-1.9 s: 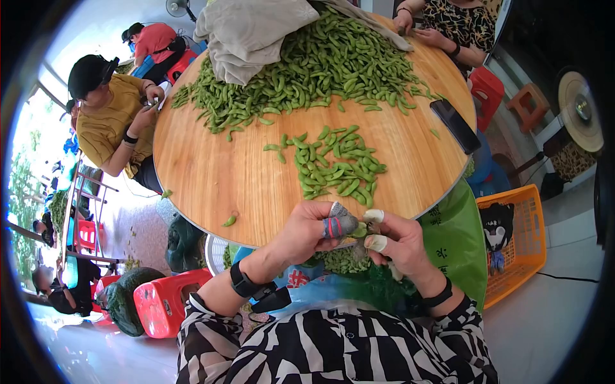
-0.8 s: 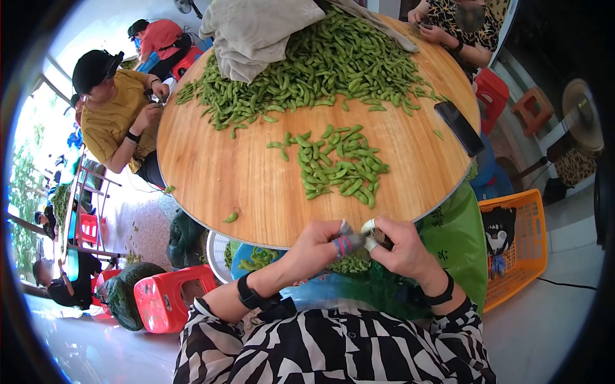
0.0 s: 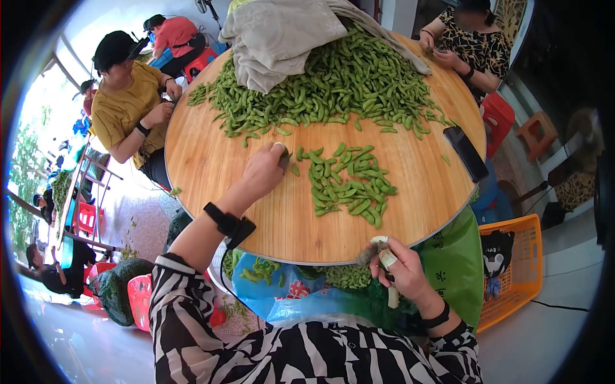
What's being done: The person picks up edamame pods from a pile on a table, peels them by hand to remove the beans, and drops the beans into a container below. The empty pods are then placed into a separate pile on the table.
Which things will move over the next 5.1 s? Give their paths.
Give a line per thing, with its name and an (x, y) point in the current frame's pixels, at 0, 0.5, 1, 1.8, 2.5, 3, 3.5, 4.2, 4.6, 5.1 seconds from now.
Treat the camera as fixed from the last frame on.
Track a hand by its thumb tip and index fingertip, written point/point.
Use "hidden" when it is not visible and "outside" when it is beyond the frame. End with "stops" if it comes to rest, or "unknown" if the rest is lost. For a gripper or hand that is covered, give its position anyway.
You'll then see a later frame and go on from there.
small knife with cream handle: (391, 287) (383, 282) (388, 281) (387, 274) (389, 281) (382, 281) (381, 283) (387, 261) (388, 270) (390, 272)
green edamame pod: (287, 156) (367, 226) (369, 233) (286, 277) hidden hidden hidden hidden hidden hidden
green edamame pod: (295, 169) (295, 169) (295, 169) (295, 169) (294, 174) (362, 232) (361, 234) (370, 250) (275, 267) hidden
left hand: (284, 159)/(285, 152) (356, 233)/(361, 223) (356, 235)/(364, 224) (276, 284)/(274, 274) (294, 181)/(288, 174) (352, 236)/(356, 212) (344, 240)/(347, 212) (365, 250)/(366, 223) (261, 263)/(258, 261) (299, 151)/(292, 148)
right hand: (385, 256)/(371, 247) (378, 245)/(366, 218) (379, 247)/(367, 224) (373, 279)/(369, 265) (379, 259)/(364, 243) (379, 242)/(363, 221) (372, 246)/(356, 226) (373, 261)/(371, 238) (382, 267)/(378, 252) (385, 238)/(371, 228)

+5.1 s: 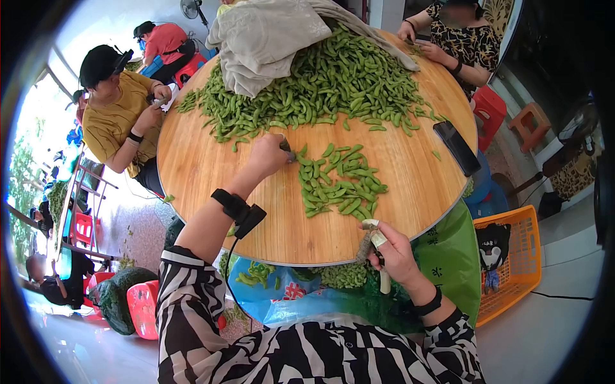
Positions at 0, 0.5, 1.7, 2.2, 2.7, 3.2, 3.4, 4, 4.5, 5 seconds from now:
small knife with cream handle: (382, 271) (371, 276) (381, 255) (371, 269) (374, 229) (372, 239) (370, 252) (388, 267) (381, 263) (370, 274)
green edamame pod: (291, 154) (309, 194) (345, 204) (348, 212) (359, 223) (353, 239) (343, 250) hidden hidden hidden
green edamame pod: (231, 231) (231, 231) (231, 231) (231, 231) (231, 231) (231, 231) (231, 231) (213, 199) (194, 214) (194, 214)
green edamame pod: hidden hidden (295, 162) (295, 162) (295, 162) (295, 162) (295, 162) (295, 162) (306, 167) (349, 211)
left hand: (288, 153)/(281, 150) (312, 198)/(316, 184) (332, 207)/(331, 190) (345, 217)/(343, 206) (347, 217)/(345, 216) (349, 230)/(348, 234) (335, 247)/(333, 247) (218, 198)/(217, 187) (309, 171)/(306, 162) (338, 220)/(342, 209)
right hand: (376, 237)/(362, 227) (360, 239)/(344, 223) (364, 207)/(342, 194) (358, 224)/(345, 209) (351, 234)/(356, 221) (361, 243)/(364, 233) (363, 256)/(362, 246) (374, 238)/(361, 231) (370, 228)/(354, 214) (364, 226)/(343, 206)

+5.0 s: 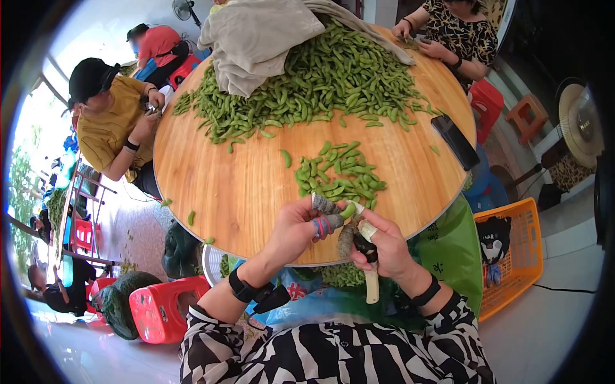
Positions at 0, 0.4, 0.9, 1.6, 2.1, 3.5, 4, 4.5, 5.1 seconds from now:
small knife with cream handle: (371, 273) (374, 274) (378, 279) (375, 260) (368, 234) (381, 265) (378, 275) (379, 275) (379, 286)
green edamame pod: (348, 210) (350, 218) (355, 219) (352, 227) (347, 234) hidden hidden hidden hidden
green edamame pod: (286, 157) (286, 157) (286, 157) (286, 157) (286, 157) (291, 153) (353, 210) (355, 219) (351, 226)
left hand: (337, 219)/(340, 208) (338, 225)/(339, 209) (343, 232)/(346, 215) (343, 232)/(352, 223) (341, 229)/(344, 236) (288, 157)/(290, 151) (343, 217)/(347, 211) (342, 223)/(346, 214) (336, 236)/(345, 221)
right hand: (363, 225)/(341, 205) (364, 230)/(344, 213) (368, 227)/(350, 218) (360, 223)/(355, 217) (349, 241)/(359, 230) (369, 230)/(355, 227) (368, 229)/(349, 208) (368, 228)/(349, 216) (366, 232)/(353, 231)

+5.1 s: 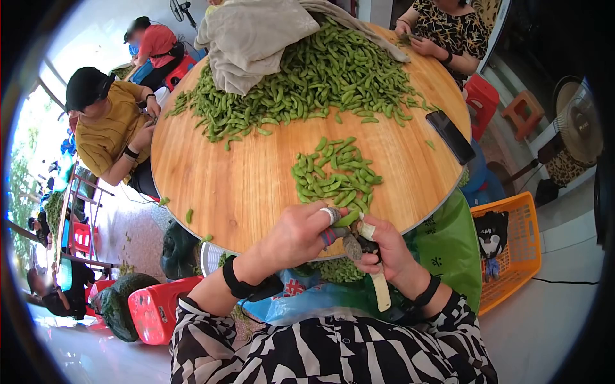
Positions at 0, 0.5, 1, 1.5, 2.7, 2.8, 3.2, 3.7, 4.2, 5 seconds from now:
small knife with cream handle: (378, 278) (380, 267) (380, 252) (382, 256) (376, 270) (374, 268) (364, 270) (369, 270) (371, 269) (374, 273)
green edamame pod: (348, 218) (352, 225) (358, 234) (363, 242) hidden hidden hidden hidden hidden hidden
green edamame pod: hidden hidden hidden hidden (290, 189) (285, 187) (337, 210) (339, 214) (339, 218) (344, 227)
green edamame pod: hidden hidden hidden hidden hidden hidden (312, 208) (315, 210) (322, 212) (335, 213)
left hand: (333, 230)/(342, 214) (347, 230)/(349, 232) (347, 224)/(359, 229) (357, 237)/(360, 251) (287, 190)/(284, 184) (286, 185)/(283, 178) (327, 218)/(323, 194) (329, 222)/(325, 197) (331, 223)/(326, 197) (331, 219)/(340, 203)
right hand: (364, 225)/(350, 224) (361, 235)/(346, 223) (358, 236)/(362, 225) (363, 247)/(360, 238) (360, 232)/(341, 226) (354, 229)/(336, 223) (350, 225)/(331, 207) (356, 225)/(337, 207) (356, 226)/(337, 211) (360, 231)/(340, 221)

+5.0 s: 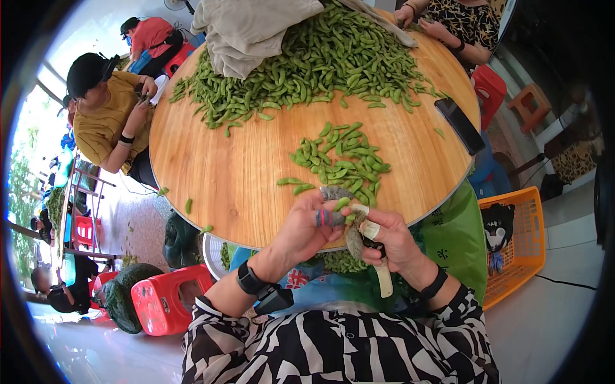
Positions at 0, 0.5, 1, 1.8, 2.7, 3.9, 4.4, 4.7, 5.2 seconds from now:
small knife with cream handle: (381, 268) (382, 272) (369, 267) (380, 267) (378, 261) (380, 259) (374, 230) (379, 237) (381, 247)
green edamame pod: (350, 219) (352, 214) (348, 205) (345, 211) (351, 216) (358, 223) (353, 224) (351, 230) hidden
green edamame pod: (341, 204) (337, 215) (336, 212) (333, 208) (337, 213) (343, 226) (330, 211) (338, 218) (342, 219)
left hand: (337, 211)/(346, 193) (339, 226)/(342, 205) (336, 210)/(340, 197) (336, 219)/(339, 204) (337, 222)/(341, 219) (347, 232)/(345, 223) (339, 219)/(338, 218) (343, 224)/(345, 226) (337, 236)/(342, 224)
right hand: (368, 224)/(346, 212) (366, 221)/(347, 207) (356, 221)/(342, 199) (362, 216)/(345, 203) (365, 214)/(356, 216) (362, 223)/(358, 228) (361, 229)/(367, 218) (356, 235)/(358, 227) (356, 232)/(362, 229)

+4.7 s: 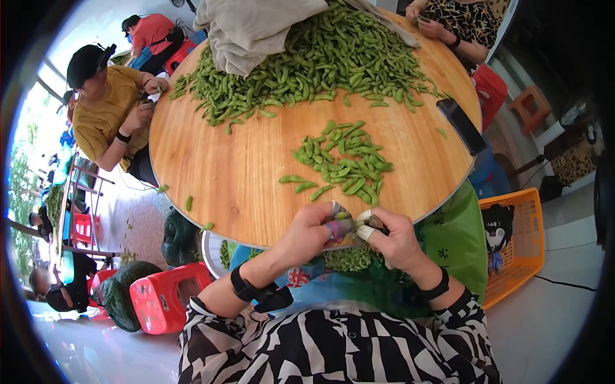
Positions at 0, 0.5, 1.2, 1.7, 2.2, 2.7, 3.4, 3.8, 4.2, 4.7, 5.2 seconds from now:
small knife with cream handle: (381, 236) (384, 246) (387, 260) (381, 267) (386, 261) (379, 246) (383, 256) (389, 258) (384, 262) (388, 258) (387, 241)
green edamame pod: (341, 216) (345, 218) (351, 221) (352, 210) (353, 219) (353, 238) hidden hidden hidden hidden hidden
green edamame pod: (321, 191) (321, 191) (321, 191) (321, 191) (321, 191) (321, 191) (323, 191) (360, 199) (364, 205) (361, 213) (351, 231)
left hand: (347, 223)/(348, 225) (340, 234)/(345, 223) (349, 229)/(352, 220) (345, 216)/(348, 206) (344, 213)/(348, 207) (348, 236)/(349, 236) (306, 202)/(314, 196) (352, 206)/(356, 194) (353, 212)/(349, 183) (349, 213)/(346, 186) (343, 239)/(347, 219)
right hand: (359, 234)/(361, 226) (359, 231)/(365, 228) (364, 226)/(358, 222) (368, 225)/(351, 201) (367, 226)/(355, 202) (367, 246)/(360, 229) (374, 243)/(363, 227) (385, 215)/(368, 194) (378, 219)/(360, 197) (374, 226)/(360, 205) (372, 244)/(370, 229)

